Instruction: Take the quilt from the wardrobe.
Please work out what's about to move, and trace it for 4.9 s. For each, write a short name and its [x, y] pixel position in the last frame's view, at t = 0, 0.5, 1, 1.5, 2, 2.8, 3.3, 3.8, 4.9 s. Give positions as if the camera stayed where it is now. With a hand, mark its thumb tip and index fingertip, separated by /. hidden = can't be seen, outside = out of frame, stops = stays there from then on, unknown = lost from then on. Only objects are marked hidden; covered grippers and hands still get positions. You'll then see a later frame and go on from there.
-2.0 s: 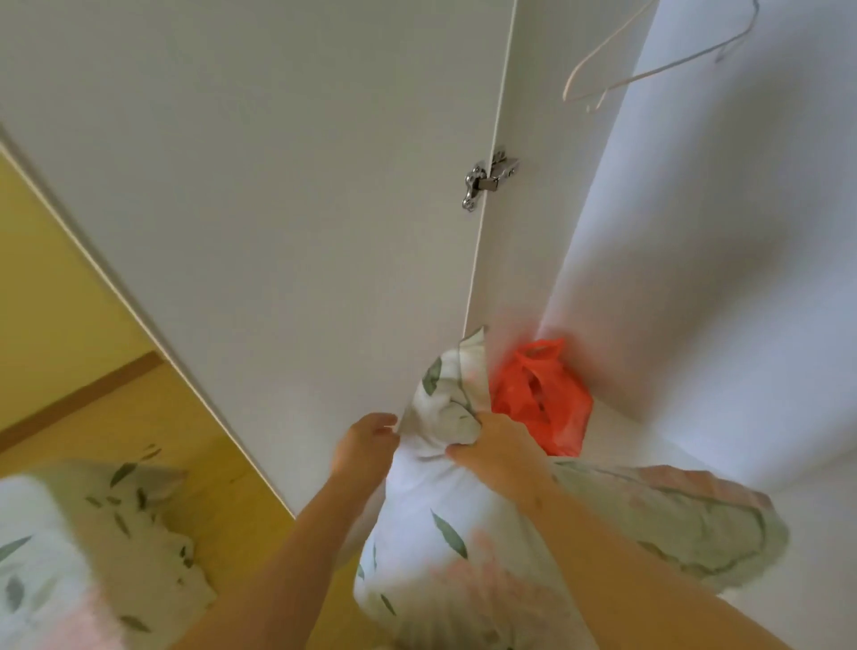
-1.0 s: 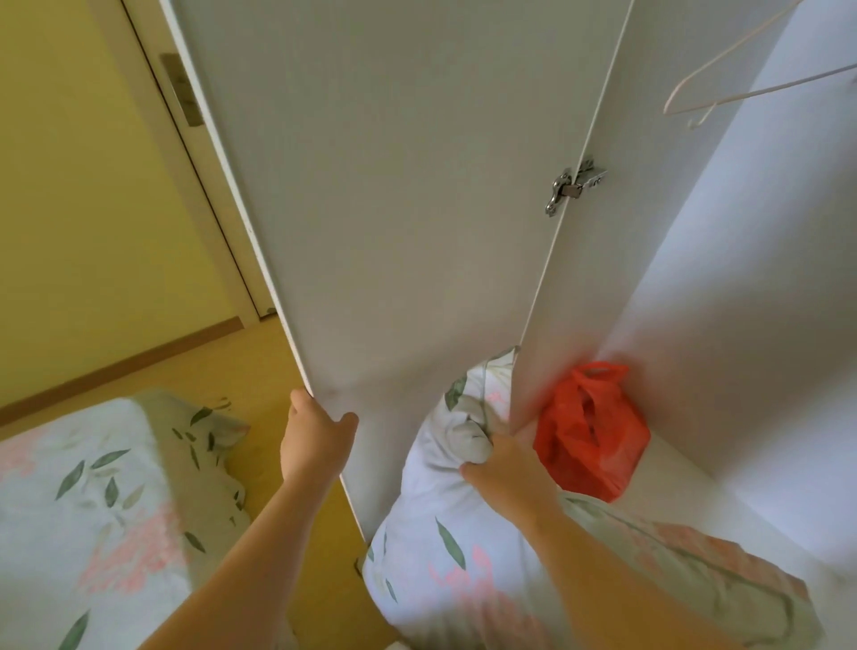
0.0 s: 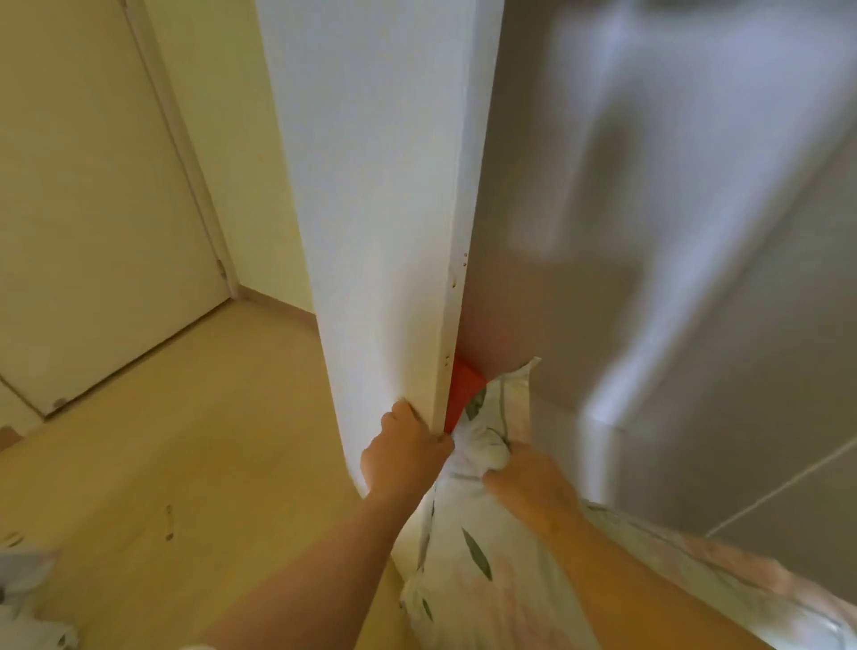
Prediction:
floral pillow-like quilt: [522, 570] [572, 551] [564, 543] [546, 556] outside outside outside [372, 515] [509, 270]
white wardrobe door: [382, 241] [401, 195] [418, 200] stops
white wardrobe door: [810, 523] [810, 523] [810, 523] [810, 523] [810, 523] outside outside outside outside
left hand: [445, 425]/[411, 419] [518, 372]/[438, 304] [500, 347]/[476, 274] [547, 502]/[613, 420] outside/[674, 649] outside outside/[527, 607] [415, 464]/[445, 432] [538, 118]/[544, 73]
right hand: [490, 463]/[488, 455] [560, 433]/[551, 439] [567, 430]/[563, 433] [547, 476]/[575, 470] outside outside outside [561, 445]/[574, 467] [602, 28]/outside

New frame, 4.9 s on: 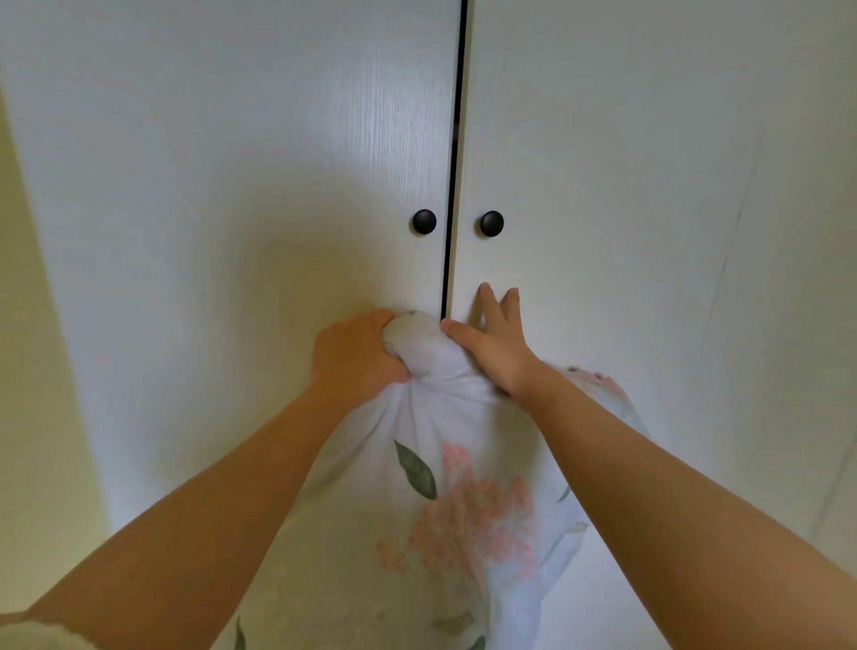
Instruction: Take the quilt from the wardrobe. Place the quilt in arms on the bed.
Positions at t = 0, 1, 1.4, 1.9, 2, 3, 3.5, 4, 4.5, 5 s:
floral pillow-like quilt: [435, 496] [424, 553] outside outside outside hidden hidden hidden hidden hidden
white wardrobe door: [603, 255] [437, 625] [437, 625] [437, 625] [437, 625] hidden hidden hidden hidden hidden
left hand: [414, 372]/[403, 340] [398, 453]/[382, 410] [342, 590]/[332, 546] outside outside unknown
right hand: [440, 318]/[483, 281] [411, 469]/[423, 375] [381, 585]/[399, 548] outside outside unknown

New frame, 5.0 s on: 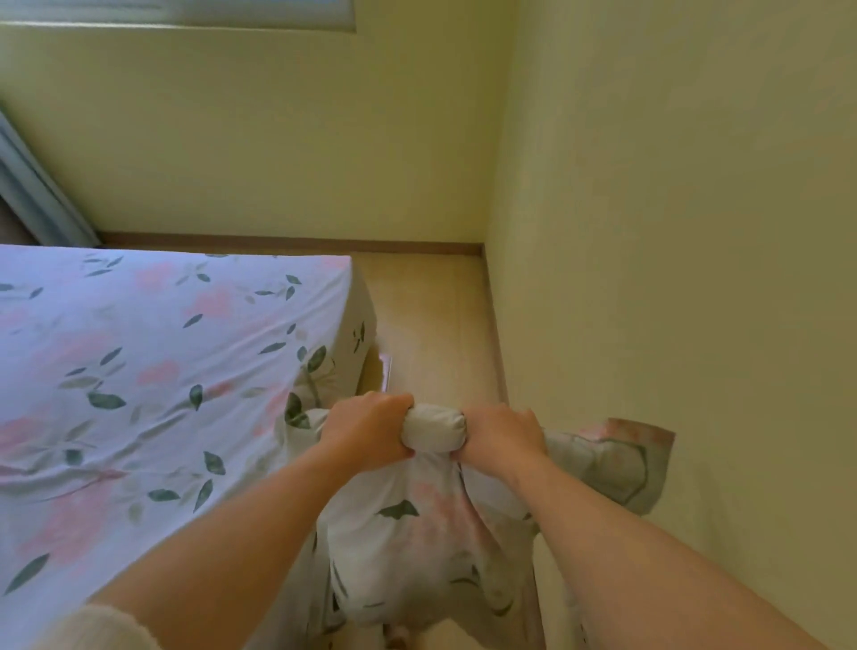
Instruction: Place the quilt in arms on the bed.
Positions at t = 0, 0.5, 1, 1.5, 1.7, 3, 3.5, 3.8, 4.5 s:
floral pillow-like quilt: [435, 503] [409, 284] [414, 188] [387, 157] [375, 150] [238, 129] [148, 125] [103, 117] outside
left hand: [418, 443]/[406, 421] [398, 254]/[389, 245] [401, 172]/[394, 168] [373, 146]/[367, 142] [359, 141]/[353, 137] [216, 122]/[208, 123] [119, 117]/[113, 118] [73, 111]/[65, 112] outside
right hand: [451, 428]/[452, 430] [419, 249]/[421, 254] [415, 162]/[416, 165] [388, 138]/[389, 136] [374, 134]/[374, 131] [226, 118]/[223, 120] [131, 112]/[129, 117] [85, 106]/[83, 105] outside

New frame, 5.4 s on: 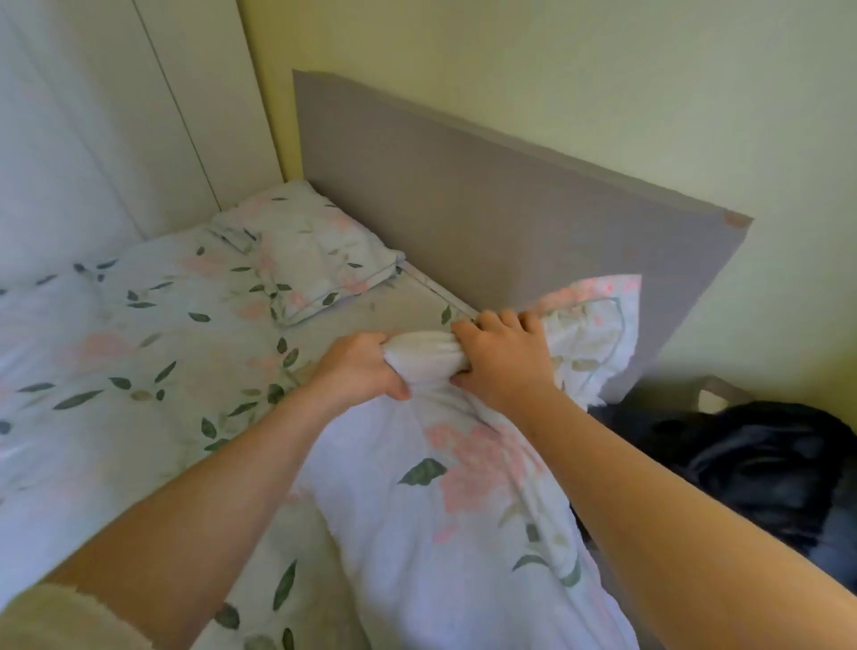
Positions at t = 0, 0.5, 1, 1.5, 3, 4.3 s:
floral pillow-like quilt: [469, 482] [413, 439] [415, 476] [413, 489] [413, 480] [437, 350]
left hand: [413, 398]/[406, 364] [381, 375]/[383, 358] [401, 490]/[381, 468] [413, 521]/[371, 495] [338, 446]/[357, 469] [413, 352]/[387, 364]
right hand: [457, 362]/[459, 326] [420, 418]/[406, 391] [436, 492]/[421, 472] [428, 526]/[417, 494] [437, 420]/[435, 420] [470, 333]/[471, 322]

